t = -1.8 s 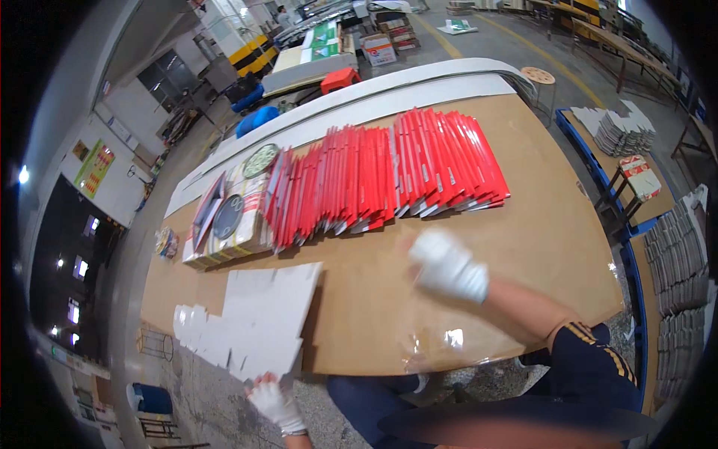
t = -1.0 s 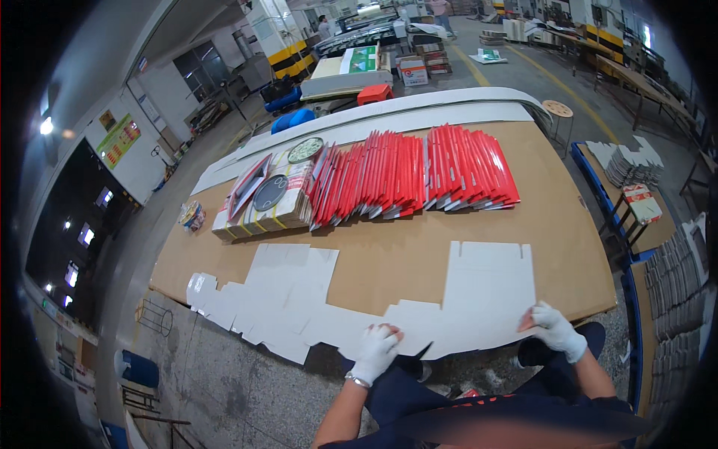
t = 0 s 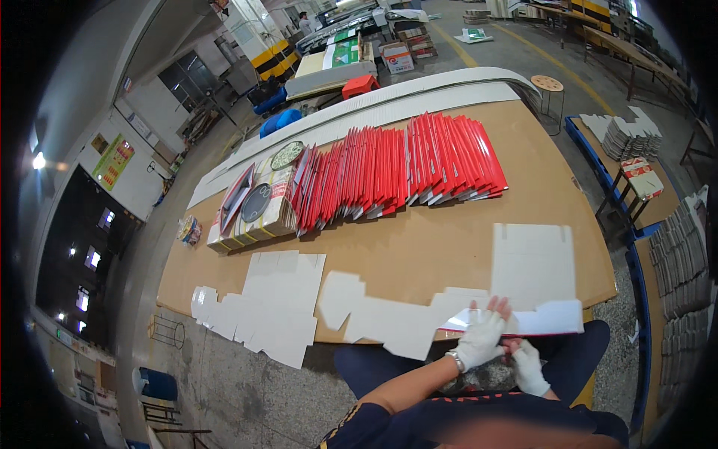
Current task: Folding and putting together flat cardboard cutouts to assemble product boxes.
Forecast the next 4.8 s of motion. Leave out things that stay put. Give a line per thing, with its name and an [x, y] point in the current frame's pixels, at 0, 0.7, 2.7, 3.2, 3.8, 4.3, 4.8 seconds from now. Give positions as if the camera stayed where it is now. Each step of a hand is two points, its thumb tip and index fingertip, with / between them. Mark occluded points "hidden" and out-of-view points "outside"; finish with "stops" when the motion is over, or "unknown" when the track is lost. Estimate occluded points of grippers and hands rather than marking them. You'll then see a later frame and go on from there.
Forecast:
red and white cardboard box blank: [505, 294] [497, 277] [499, 279] [500, 281] [520, 284] [540, 177] [502, 163]
left hand: [504, 344]/[504, 306] [442, 361]/[450, 331] [457, 333]/[457, 302] [455, 337]/[457, 307] [488, 323]/[473, 303] [317, 367]/[288, 338] [289, 343]/[287, 337]
right hand: [518, 343]/[516, 341] [544, 306]/[538, 292] [500, 327]/[486, 313] [502, 333]/[485, 320] [511, 363]/[516, 344] [576, 190]/[572, 181] [480, 221]/[471, 207]

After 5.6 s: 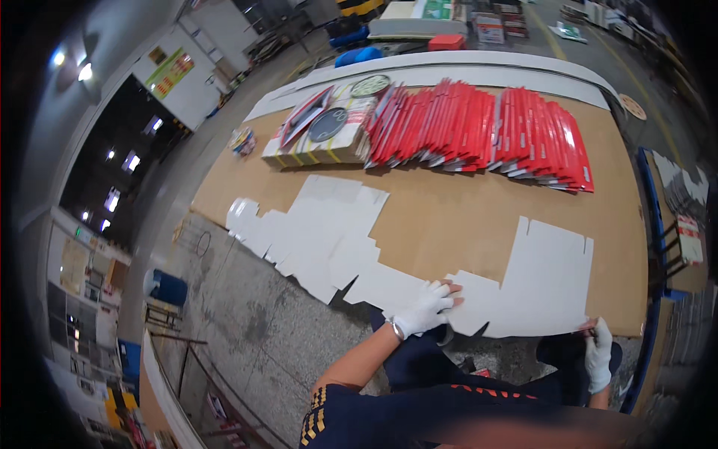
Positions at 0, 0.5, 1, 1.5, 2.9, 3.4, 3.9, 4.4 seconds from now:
red and white cardboard box blank: [516, 292] [538, 296] [564, 300] [542, 280] [554, 275] [563, 270] [562, 271] [588, 278]
left hand: [450, 318]/[456, 301] [506, 335]/[514, 325] [545, 343]/[561, 306] [512, 368]/[527, 330] [464, 272]/[446, 258] [496, 315]/[510, 282] [497, 311]/[506, 280] [526, 336]/[530, 298]
right hand: [585, 338]/[584, 331] [578, 348]/[610, 323] [538, 338]/[531, 338] [567, 325]/[570, 308] [524, 333]/[527, 305] [535, 320]/[527, 299] [530, 333]/[522, 311] [570, 351]/[576, 340]

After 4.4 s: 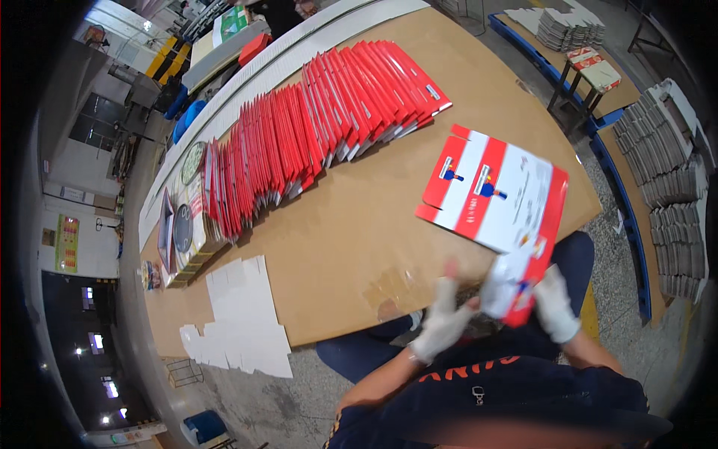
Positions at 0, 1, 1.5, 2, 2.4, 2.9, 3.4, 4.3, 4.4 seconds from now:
red and white cardboard box blank: [501, 208] [429, 79] [429, 79] [429, 79] hidden hidden hidden hidden hidden
red and white cardboard box blank: [241, 320] [238, 317] [413, 287] [457, 259] [456, 241] [533, 212] [451, 231] [454, 228] [460, 228]
left hand: [472, 299]/[452, 263] [272, 358]/[271, 353] [371, 339]/[364, 315] [417, 286]/[416, 270] [453, 271]/[445, 253] [499, 295]/[489, 248] [410, 320]/[411, 302] [429, 309]/[407, 264] [404, 321]/[382, 275]
right hand: [532, 278]/[532, 261] [396, 228]/[385, 218] [502, 285]/[487, 290] [540, 273]/[533, 254] [532, 245]/[554, 218] [538, 247]/[537, 235] [521, 240]/[509, 225] [471, 284]/[456, 261] [473, 285]/[458, 263]

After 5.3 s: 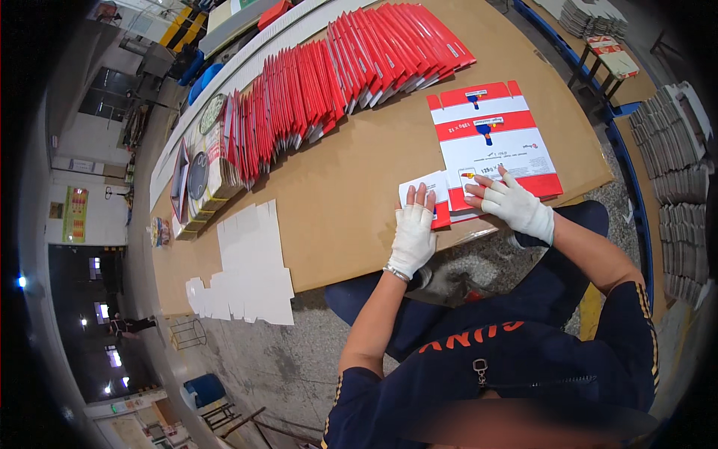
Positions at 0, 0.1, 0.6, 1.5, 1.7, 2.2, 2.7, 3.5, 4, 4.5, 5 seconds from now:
red and white cardboard box blank: [488, 157] [490, 155] [489, 151] [514, 57] [459, 40] [430, 40] [430, 40] hidden hidden hidden hidden
red and white cardboard box blank: [249, 267] [249, 267] [249, 267] [249, 267] [247, 271] [248, 268] [350, 255] [471, 194] [487, 195] [464, 175] [495, 167]
left hand: [433, 227]/[429, 192] [447, 228]/[437, 191] [453, 227]/[439, 193] [309, 298]/[267, 273] [296, 314]/[266, 304] [280, 305]/[281, 299] [406, 305]/[385, 277] [471, 242]/[468, 236] [515, 236]/[504, 190] [477, 280]/[467, 237] [411, 240]/[407, 230]
right hand: [487, 214]/[469, 198] [485, 216]/[469, 200] [492, 230]/[472, 214] [568, 69]/[561, 61] [475, 42]/[473, 44] [436, 107]/[426, 99] [422, 267]/[412, 267] [555, 209]/[566, 181] [525, 219]/[513, 214] [526, 195]/[512, 177] [532, 196]/[528, 169]

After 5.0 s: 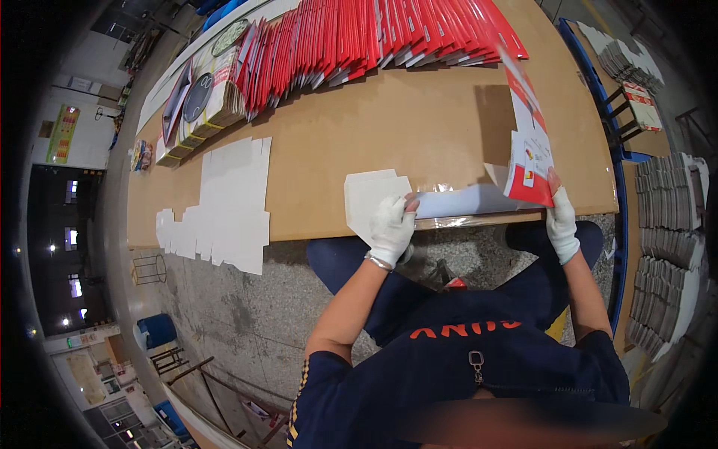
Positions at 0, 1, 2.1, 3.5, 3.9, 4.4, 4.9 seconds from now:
red and white cardboard box blank: [522, 163] [491, 158] [496, 152] [506, 29] [506, 29] [506, 29] hidden
red and white cardboard box blank: [228, 204] [228, 204] [228, 204] [228, 202] [364, 197] [474, 195] [478, 178]
left hand: [414, 213]/[413, 201] [397, 195]/[375, 177] [442, 210]/[431, 170] [252, 263]/[241, 254] [387, 277]/[381, 261] [405, 235]/[409, 223] [458, 224]/[459, 203]
right hand: [543, 202]/[547, 175] [495, 224]/[476, 202] [486, 222]/[468, 206] [524, 75]/[523, 70] [397, 256]/[382, 252] [554, 224]/[551, 219] [533, 221]/[560, 190]

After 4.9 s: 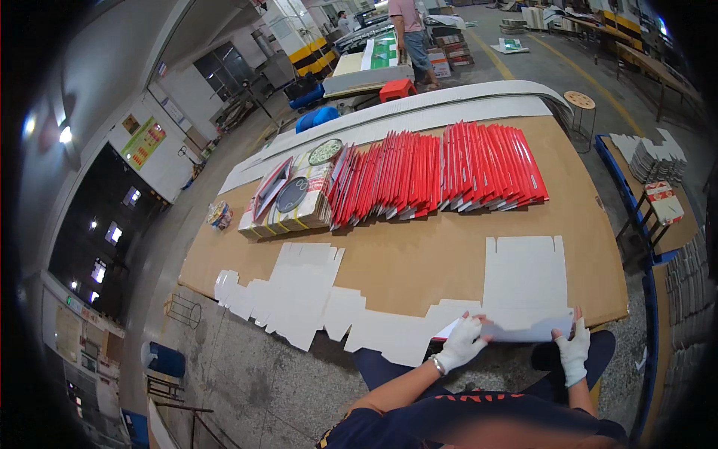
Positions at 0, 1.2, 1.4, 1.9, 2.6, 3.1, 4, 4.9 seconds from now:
red and white cardboard box blank: [505, 301] [519, 287] [516, 282] [516, 284] [519, 282] [520, 284] [540, 293] [548, 175]
left hand: [486, 341]/[489, 323] [446, 350]/[457, 329] [447, 330]/[448, 328] [459, 350]/[462, 308] [454, 316]/[443, 294] [473, 333]/[477, 303] [515, 350]/[511, 321] [296, 342]/[290, 332]
right hand: [553, 338]/[577, 307] [556, 322]/[553, 307] [560, 313]/[556, 297] [511, 339]/[507, 315] [518, 334]/[506, 315] [508, 333]/[499, 316] [541, 352]/[543, 344] [564, 203]/[564, 201]

